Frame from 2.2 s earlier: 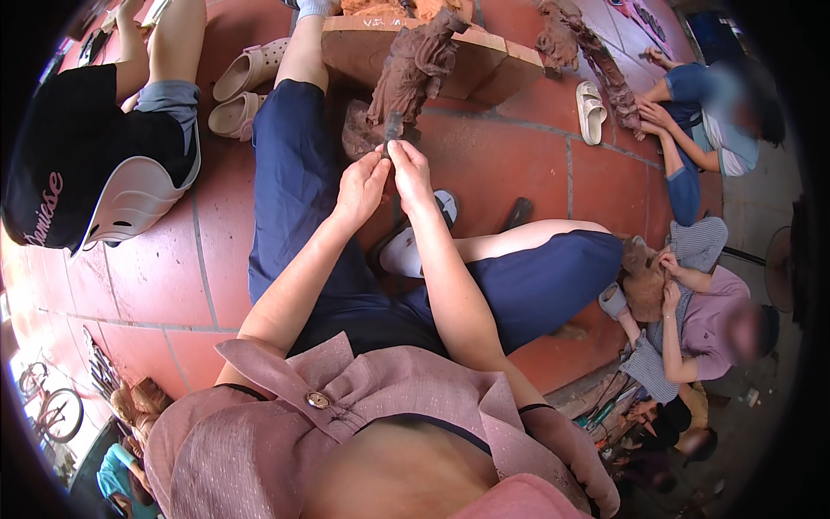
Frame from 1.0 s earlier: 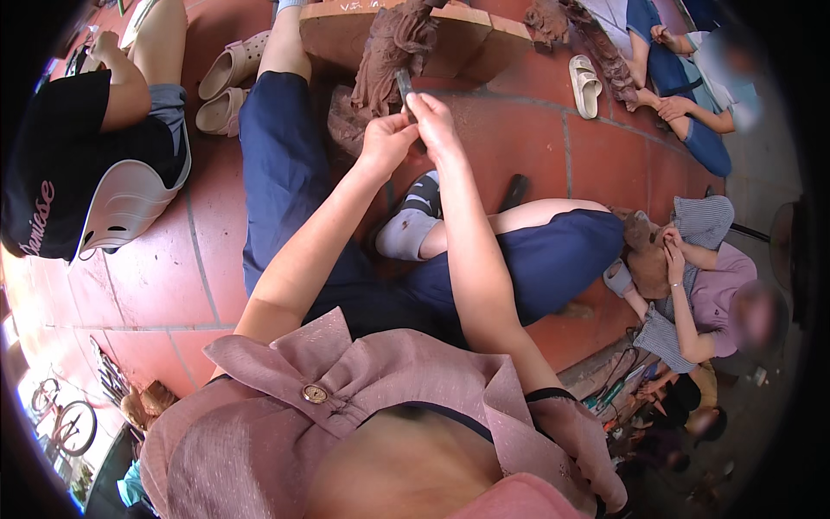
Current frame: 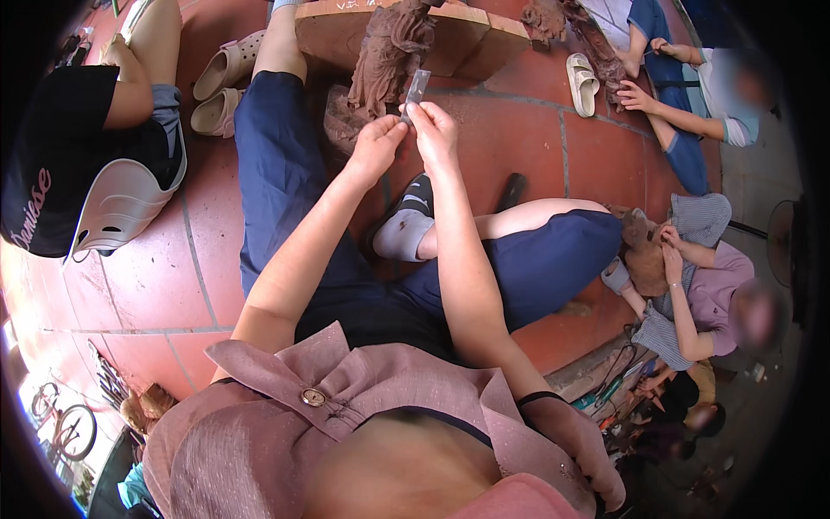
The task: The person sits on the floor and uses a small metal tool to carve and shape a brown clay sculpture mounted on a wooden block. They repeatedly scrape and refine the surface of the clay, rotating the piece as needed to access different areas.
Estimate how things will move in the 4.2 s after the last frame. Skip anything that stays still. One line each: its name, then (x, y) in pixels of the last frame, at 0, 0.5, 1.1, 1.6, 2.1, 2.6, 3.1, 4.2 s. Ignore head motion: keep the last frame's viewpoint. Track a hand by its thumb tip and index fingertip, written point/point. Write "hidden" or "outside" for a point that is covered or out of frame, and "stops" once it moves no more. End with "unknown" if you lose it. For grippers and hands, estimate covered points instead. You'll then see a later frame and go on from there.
flat metal carving blade: (411, 101) (394, 89) (394, 104) (398, 87) (386, 118) (398, 88) (401, 96) (401, 87)
left hand: (404, 123)/(410, 132) (385, 108)/(389, 125) (384, 115)/(389, 131) (386, 105)/(391, 122) (383, 129)/(389, 144) (405, 122)/(399, 130) (405, 129)/(403, 135) (408, 122)/(408, 126)
right hand: (411, 103)/(403, 112) (394, 91)/(395, 110) (393, 99)/(391, 118) (397, 87)/(395, 107) (389, 111)/(389, 128) (401, 82)/(392, 93) (403, 87)/(396, 98) (404, 80)/(396, 92)

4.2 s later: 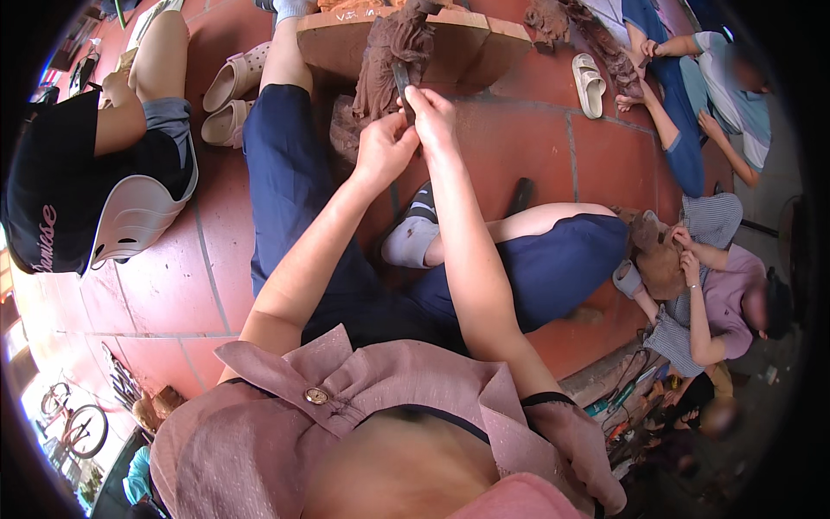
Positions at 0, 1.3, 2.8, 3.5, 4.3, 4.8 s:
flat metal carving blade: (406, 96) (402, 94) (384, 101) (395, 109) (396, 108) (399, 101)
left hand: (414, 132)/(414, 135) (409, 126)/(414, 131) (383, 123)/(384, 134) (394, 127)/(398, 139) (393, 110)/(396, 103) (395, 106)/(399, 98)
right hand: (408, 89)/(402, 102) (405, 85)/(398, 98) (392, 81)/(385, 95) (406, 87)/(396, 97) (405, 75)/(394, 82) (416, 68)/(402, 77)

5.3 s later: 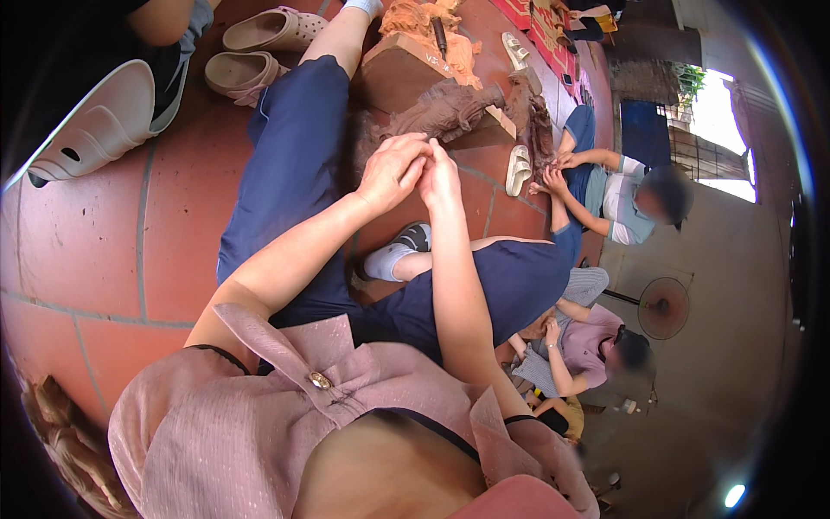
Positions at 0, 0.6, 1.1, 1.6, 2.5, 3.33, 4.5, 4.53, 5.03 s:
flat metal carving blade: (420, 154) (409, 162) (399, 129) (392, 125) (379, 128) (383, 126) (404, 123) stops
left hand: (420, 163)/(427, 152) (422, 164)/(427, 151) (421, 125)/(428, 123) (407, 122)/(414, 120) (400, 117)/(405, 115) (409, 119)/(413, 116) (425, 117)/(431, 118) stops
right hand: (433, 140)/(418, 144) (429, 145)/(420, 148) (426, 117)/(419, 126) (425, 119)/(417, 124) (415, 123)/(461, 119) (412, 122)/(453, 121) stops

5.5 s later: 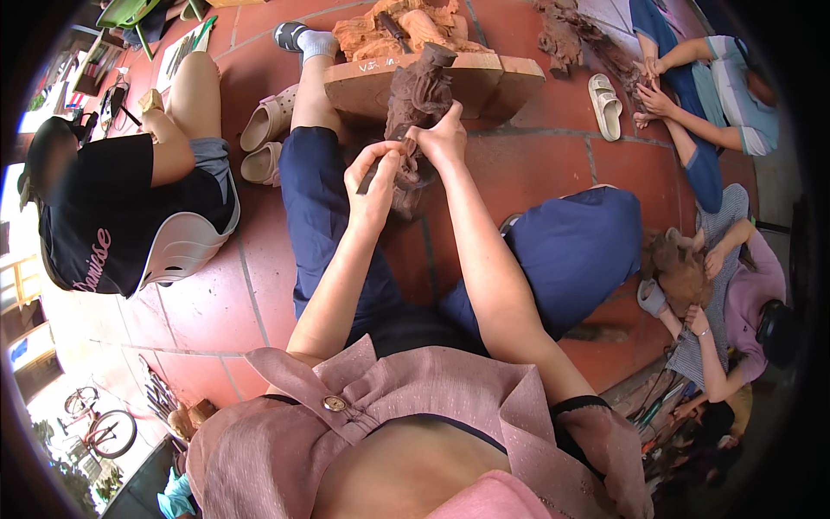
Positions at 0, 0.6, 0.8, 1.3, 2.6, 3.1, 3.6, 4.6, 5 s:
flat metal carving blade: (371, 174) (380, 153) (379, 150) (376, 140) (375, 132) (372, 140) (375, 141) (378, 142) (372, 139)
brown carved figure sculpture: (414, 122) (415, 122) (413, 124) (416, 122) (431, 116) (429, 119) (431, 119) (427, 122) (425, 123)
left hand: (393, 152)/(400, 145) (394, 132)/(397, 128) (394, 130)/(398, 125) (393, 127)/(397, 121) (384, 112)/(394, 106) (378, 123)/(390, 117) (387, 120)/(398, 116) (381, 125)/(389, 118) (375, 121)/(382, 116)

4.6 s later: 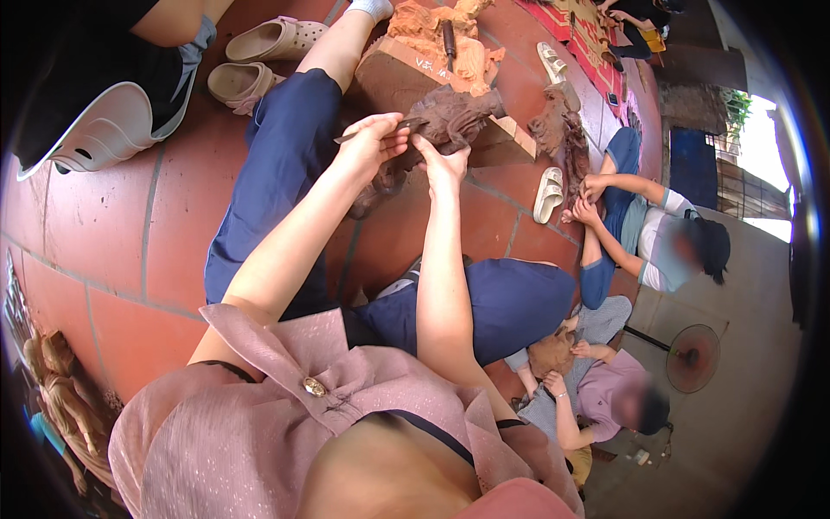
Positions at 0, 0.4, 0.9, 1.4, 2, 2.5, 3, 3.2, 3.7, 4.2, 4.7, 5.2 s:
flat metal carving blade: (376, 130) (371, 123) (371, 115) (334, 131) (356, 182) (389, 163) (497, 150) (474, 121) (474, 115) (482, 123) (494, 129) (484, 119)
brown carved figure sculpture: (423, 136) (421, 137) (419, 133) (415, 131) (419, 137) (419, 137) (419, 137) (397, 132) stops
left hand: (391, 117)/(399, 115) (387, 110)/(393, 109) (392, 101)/(399, 98) (370, 124)/(372, 123) (367, 190)/(359, 186) (383, 147)/(381, 146) (491, 89)/(484, 60) (499, 99)/(494, 74) (492, 99)/(481, 86) (493, 98)/(474, 88) stops
right hand: (414, 137)/(449, 133) (413, 135)/(452, 130) (411, 133)/(447, 133) (409, 136)/(444, 134) (366, 199)/(363, 188) (371, 188)/(374, 179) (481, 129)/(476, 132) (456, 115)/(458, 121) (454, 108)/(452, 117) (469, 112)/(459, 113) (480, 118)/(471, 123) (465, 116)/(465, 120)

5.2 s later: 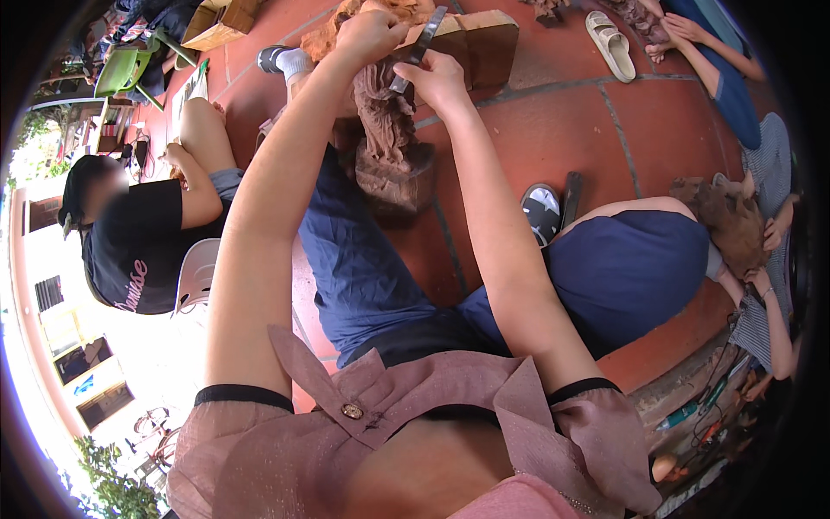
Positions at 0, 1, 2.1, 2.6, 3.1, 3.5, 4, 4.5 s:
flat metal carving blade: (419, 49) (420, 43) (473, 46) (428, 45) (471, 41) (451, 39) (435, 31) (441, 26)
left hand: (404, 30)/(394, 37) (409, 28)/(397, 36) (405, 28)/(411, 34) (402, 30)/(406, 38) (403, 25)/(411, 29) (433, 26)/(441, 10) (426, 28)/(436, 12) (427, 33)/(433, 24)
right hand: (399, 67)/(409, 66) (396, 62)/(405, 62) (445, 47)/(451, 54) (403, 65)/(408, 66) (444, 51)/(447, 56) (417, 56)/(422, 56) (402, 56)/(406, 52) (411, 52)/(414, 49)

